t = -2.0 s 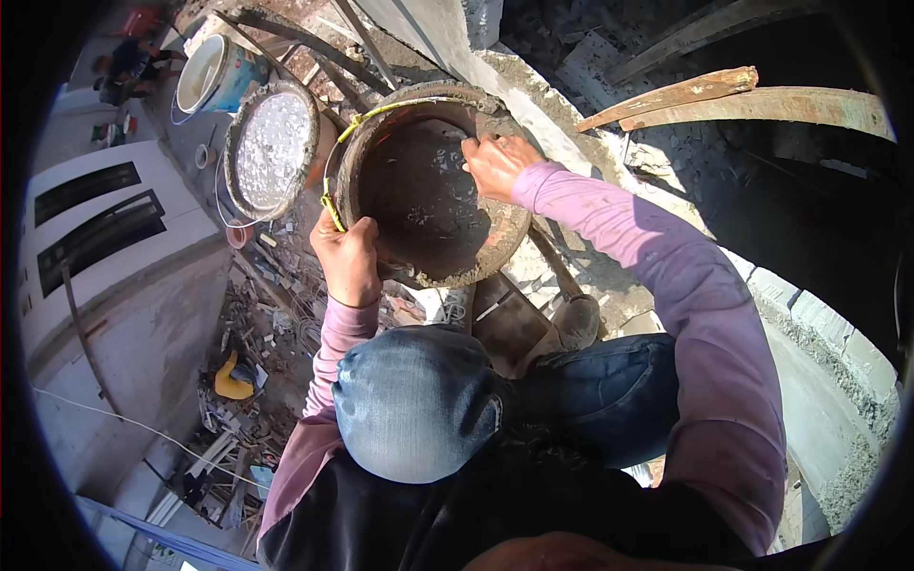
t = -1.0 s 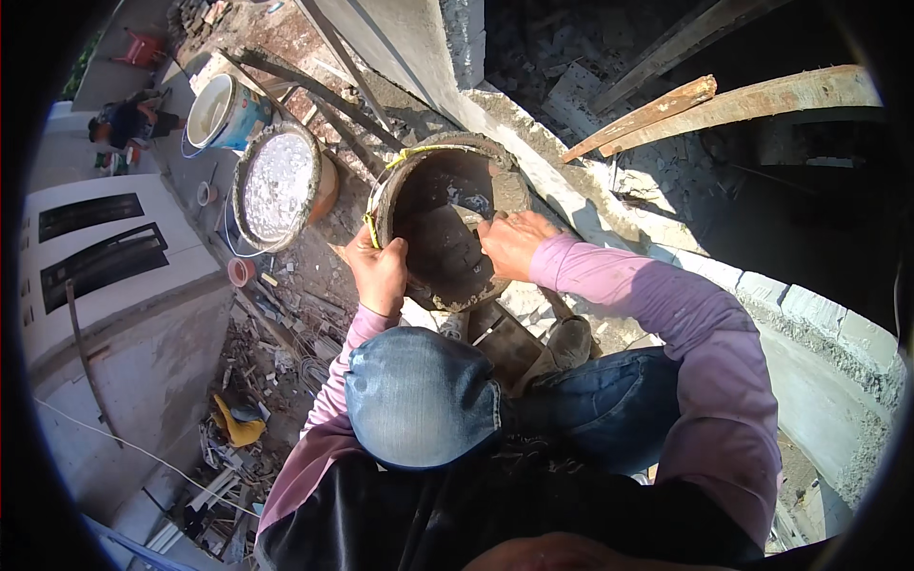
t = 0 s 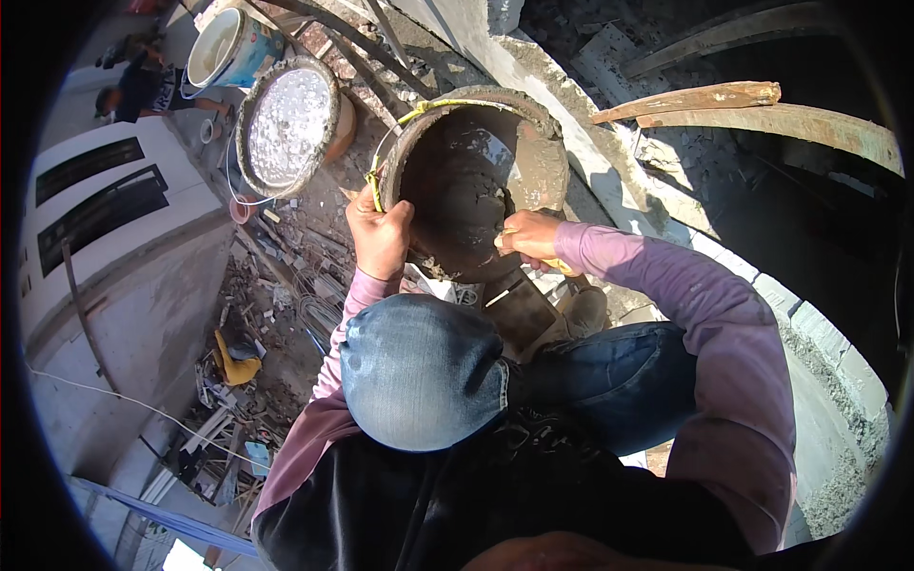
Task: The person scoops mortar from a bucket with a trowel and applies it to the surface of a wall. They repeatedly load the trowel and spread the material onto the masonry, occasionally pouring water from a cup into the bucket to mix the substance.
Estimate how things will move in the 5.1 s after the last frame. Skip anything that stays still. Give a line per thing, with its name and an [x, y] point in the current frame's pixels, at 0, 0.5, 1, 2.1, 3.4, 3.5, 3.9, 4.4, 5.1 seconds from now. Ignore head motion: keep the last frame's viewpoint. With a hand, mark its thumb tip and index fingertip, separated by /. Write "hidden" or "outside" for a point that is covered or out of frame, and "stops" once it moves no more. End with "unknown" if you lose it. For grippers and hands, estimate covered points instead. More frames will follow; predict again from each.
trowel with wooden handle: [497, 237] [505, 206] [506, 191] [511, 199] [499, 183] [499, 206] [514, 188] [513, 199] [512, 184]
left hand: [406, 203]/[405, 175] [400, 196]/[400, 173] [420, 180]/[427, 162] [421, 179]/[427, 157] [421, 185]/[426, 152] [421, 189]/[423, 155] [417, 186]/[420, 155] [397, 197]/[402, 169] [427, 179]/[431, 149]
right hand: [497, 242]/[511, 252] [509, 206]/[518, 217] [537, 218]/[534, 192] [526, 221]/[539, 216] [523, 204]/[520, 178] [525, 225]/[523, 196] [528, 203]/[534, 194] [525, 189]/[525, 215] [532, 218]/[535, 195]

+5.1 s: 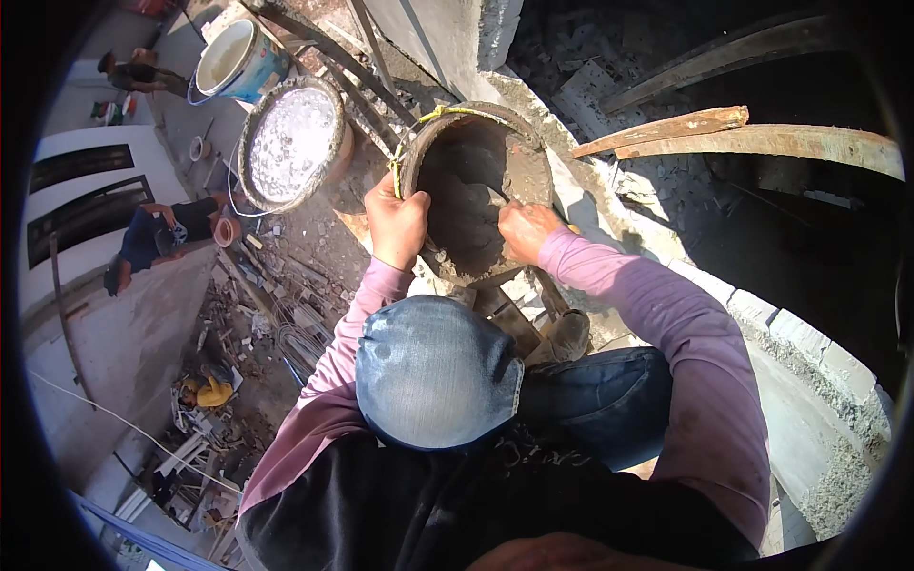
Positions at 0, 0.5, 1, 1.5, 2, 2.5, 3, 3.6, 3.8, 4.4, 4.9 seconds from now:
mortar bucket with yellow handle: [477, 193] [479, 190] [411, 208] [388, 220] stops
trowel with wooden handle: [498, 204] [502, 172] [486, 189] [458, 195] [467, 214] [456, 218] [465, 208] [457, 210] [450, 213] [439, 184] [452, 196]
clear plastic cup: hidden hidden hidden hidden hidden hidden hidden [239, 61] [227, 61] [234, 98] [378, 229]
left hand: [420, 194]/[425, 165] [424, 196]/[429, 166] [350, 258]/[342, 237] [299, 273]/[259, 279] [240, 59]/[235, 53] [240, 60]/[243, 63] [253, 70]/[253, 72] [225, 49]/[232, 48] [210, 47]/[216, 51] [216, 99]/[218, 81] [358, 268]/[389, 250]
right hand: [517, 237]/[520, 214] [527, 210]/[533, 193] [533, 224]/[525, 211] [498, 225]/[505, 208] [499, 237]/[505, 224] [491, 250]/[491, 230] [486, 242]/[495, 227] [491, 233]/[497, 218] [487, 236]/[493, 219] [480, 214]/[486, 198] [493, 228]/[489, 217]

